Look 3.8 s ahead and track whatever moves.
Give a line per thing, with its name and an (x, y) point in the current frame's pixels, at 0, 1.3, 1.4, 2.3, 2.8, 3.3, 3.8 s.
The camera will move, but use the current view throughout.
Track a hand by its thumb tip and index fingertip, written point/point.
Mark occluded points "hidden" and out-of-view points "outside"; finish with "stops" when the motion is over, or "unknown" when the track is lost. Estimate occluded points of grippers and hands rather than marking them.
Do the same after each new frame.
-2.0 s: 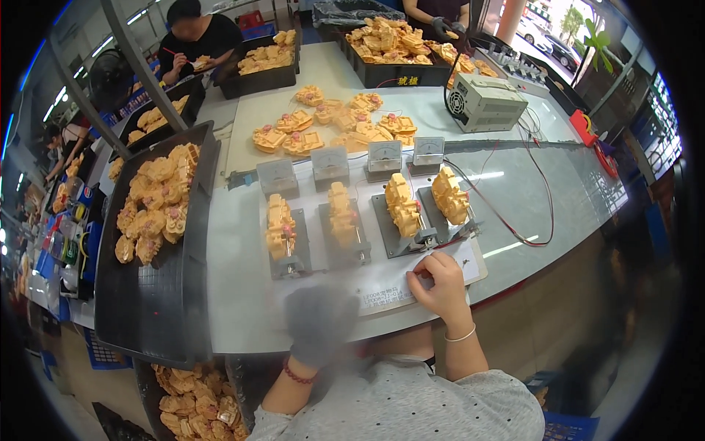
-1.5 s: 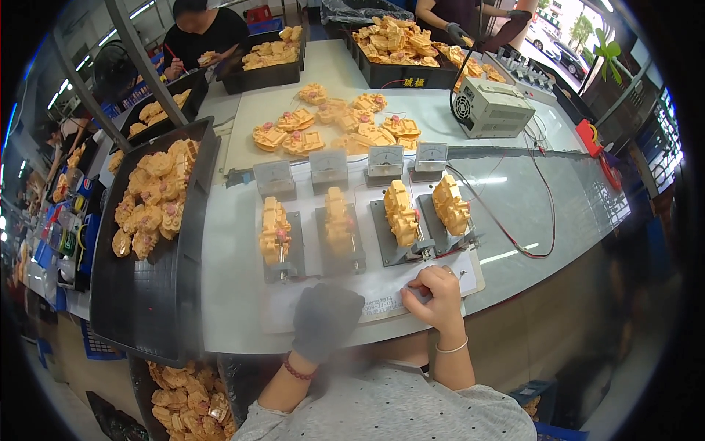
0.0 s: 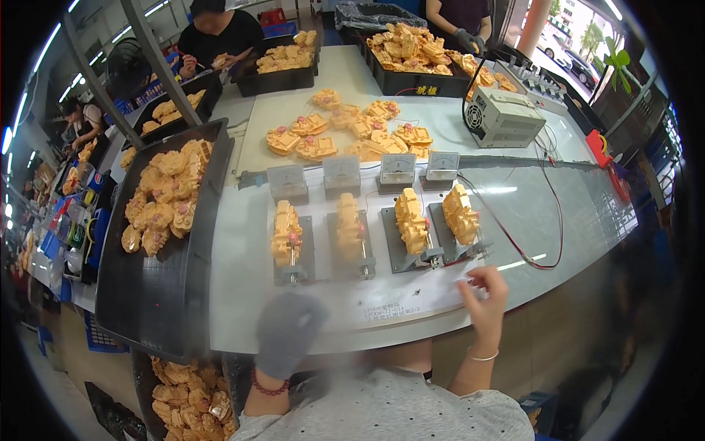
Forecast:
yellow plastic gearbox: (286, 233) (286, 233) (286, 233) (286, 233) (286, 233) (288, 203) (139, 203)
left hand: (328, 315)/(317, 307) (298, 308)/(293, 302) (297, 308)/(292, 302) (362, 304)/(358, 299) (281, 269)/(273, 257) (305, 225)/(294, 216) (139, 204)/(136, 197)
right hand: (461, 283)/(471, 277) (474, 280)/(474, 278) (473, 281)/(472, 279) (427, 295)/(430, 289) (329, 340)/(329, 298) (305, 311)/(299, 281) (440, 326)/(449, 303)

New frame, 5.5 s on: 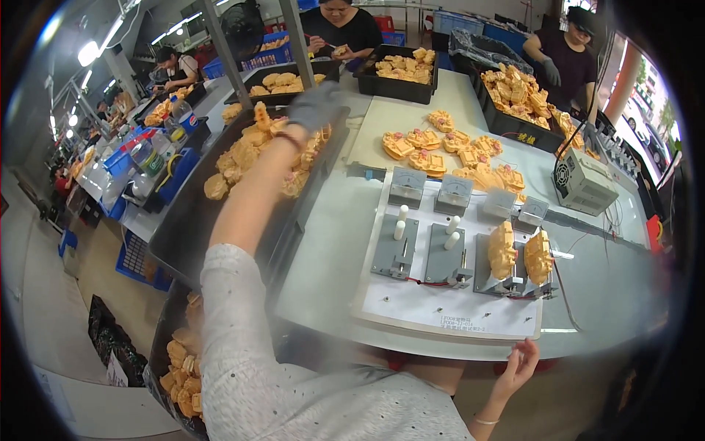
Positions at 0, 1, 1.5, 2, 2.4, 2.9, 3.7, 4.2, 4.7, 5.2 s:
yellow plastic gearbox: (502, 250) (505, 191) (241, 99) hidden hidden hidden hidden hidden hidden hidden
yellow plastic gearbox: (539, 257) (539, 257) (539, 257) (535, 256) (547, 238) (265, 107) hidden hidden hidden hidden
yellow plastic gearbox: hidden hidden hidden hidden hidden hidden hidden (208, 342) (243, 360) (380, 174)
left hand: (333, 103)/(331, 93) (507, 187)/(491, 173) (263, 98)/(255, 93) (550, 263)/(543, 241) (554, 247)/(548, 229) (260, 96)/(255, 99) (200, 346)/(208, 346) (234, 360)/(217, 342) (194, 340)/(223, 336) (384, 166)/(370, 154)
right hand: (514, 352)/(529, 337) (492, 317)/(515, 293) (508, 367)/(512, 361) (538, 290)/(550, 279) (528, 306)/(540, 295) (540, 305)/(556, 292) (489, 324)/(503, 298) (402, 292)/(419, 253) (394, 310)/(401, 274) (384, 311)/(389, 280)

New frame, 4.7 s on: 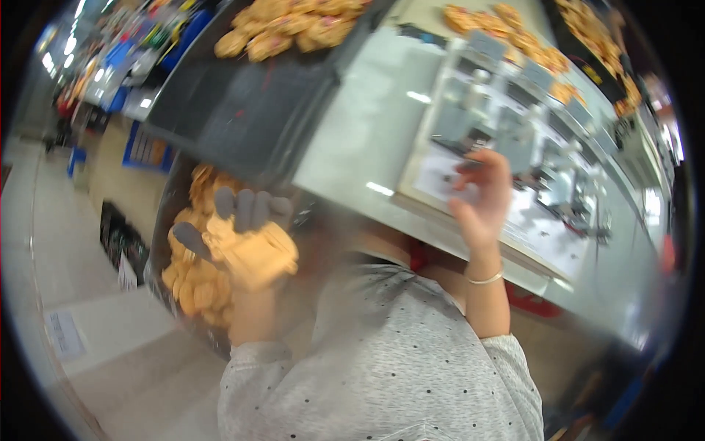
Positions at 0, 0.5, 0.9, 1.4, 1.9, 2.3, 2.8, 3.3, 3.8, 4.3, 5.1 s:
yellow plastic gearbox: (250, 249) (455, 34) (478, 67) (477, 93) stops
yellow plastic gearbox: hidden hidden hidden hidden hidden (224, 234) (513, 107) (554, 88) (541, 135) (532, 132) (532, 132)
left hand: (186, 226)/(225, 217) (468, 23)/(446, 9) (501, 91)/(489, 64) (400, 162)/(414, 129) (257, 250)/(249, 231) (237, 238)/(232, 219) (549, 77)/(539, 65) (562, 107)/(560, 85) (579, 148)/(552, 139) (557, 134)/(532, 126) (231, 273)/(217, 267)
right hand: (455, 200)/(471, 156) (445, 199)/(458, 159) (445, 201)/(460, 158) (487, 213)/(521, 179) (516, 226)/(542, 191) (513, 226)/(540, 191) (504, 223)/(524, 189) (503, 225)/(522, 191) (502, 228)/(520, 191) (530, 235)/(562, 211) (577, 238)/(589, 226)

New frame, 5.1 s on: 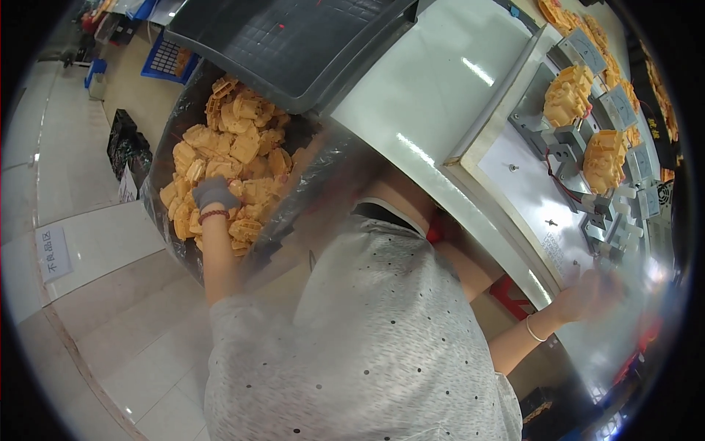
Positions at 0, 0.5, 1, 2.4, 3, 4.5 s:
yellow plastic gearbox: (216, 174) (207, 170) (620, 175) (626, 211) stops
yellow plastic gearbox: hidden hidden hidden (239, 240) (605, 184) (630, 248)
left hand: (236, 200)/(222, 191) (186, 182)/(171, 151) (660, 181)/(647, 136) (243, 241)/(235, 222) (636, 159)/(645, 160) (507, 169)/(514, 168)
right hand: (600, 278)/(613, 272) (594, 274)/(612, 266) (578, 250)/(598, 243) (617, 293)/(627, 293) (597, 292)/(611, 292) (576, 289)/(578, 293)

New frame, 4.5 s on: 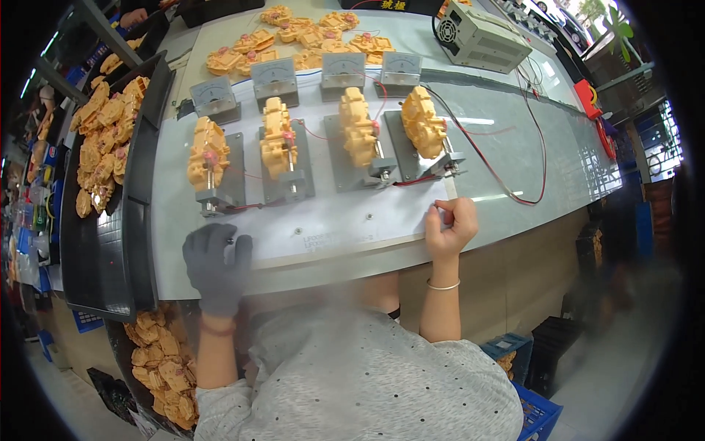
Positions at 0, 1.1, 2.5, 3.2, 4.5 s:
left hand: (240, 240)/(235, 238) (303, 239)/(297, 236) (305, 236)/(292, 232) (234, 243)/(221, 234) (232, 245)/(226, 238)
right hand: (434, 210)/(439, 209) (370, 221)/(381, 225) (382, 223)/(387, 214) (444, 205)/(451, 199) (438, 210)/(441, 205)

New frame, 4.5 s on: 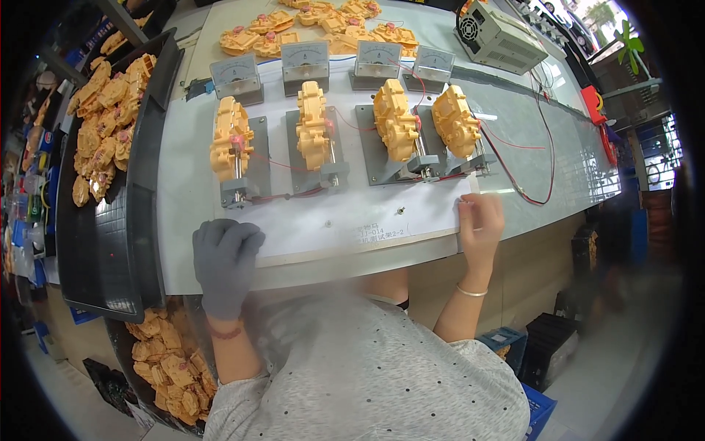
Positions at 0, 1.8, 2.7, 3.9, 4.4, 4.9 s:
yellow plastic gearbox: (313, 125) (327, 113) hidden hidden hidden hidden
yellow plastic gearbox: (456, 120) (456, 120) (456, 120) (456, 120) (475, 73) (166, 25)
left hand: (253, 238)/(248, 230) (341, 133)/(326, 117) (377, 52)/(364, 32) (418, 46)/(409, 24) (498, 97)/(479, 79) (160, 31)/(156, 29)
right hand: (461, 207)/(464, 202) (324, 216)/(338, 170) (417, 216)/(434, 182) (479, 204)/(500, 178) (465, 191)/(480, 174) (481, 266)/(498, 248)

